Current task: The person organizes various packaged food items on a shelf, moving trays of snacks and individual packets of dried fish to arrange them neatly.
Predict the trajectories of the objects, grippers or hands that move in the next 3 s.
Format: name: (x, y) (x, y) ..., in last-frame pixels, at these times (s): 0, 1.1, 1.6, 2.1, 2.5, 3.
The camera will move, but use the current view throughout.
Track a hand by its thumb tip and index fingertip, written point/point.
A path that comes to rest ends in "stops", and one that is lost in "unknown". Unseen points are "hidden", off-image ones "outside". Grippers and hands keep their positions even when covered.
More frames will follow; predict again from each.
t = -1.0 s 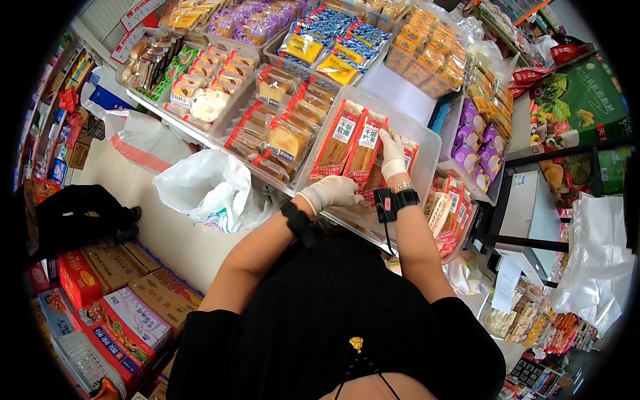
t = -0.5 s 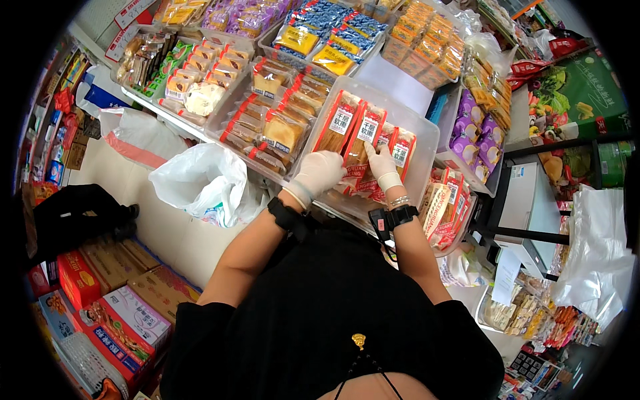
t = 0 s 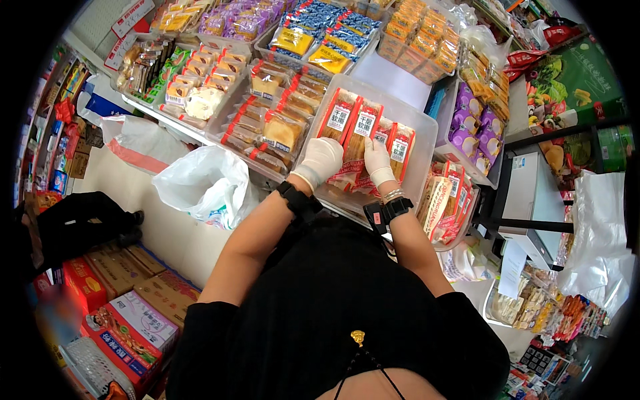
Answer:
left hand: (333, 155)/(331, 156) (350, 153)/(342, 116) (193, 126)/(272, 98) (233, 151)/(281, 136) (316, 138)/(317, 122) (388, 232)/(397, 228)
right hand: (365, 136)/(367, 140) (370, 117)/(382, 120) (476, 140)/(422, 121) (344, 126)/(345, 124) (359, 128)/(357, 124) (387, 157)/(385, 163)

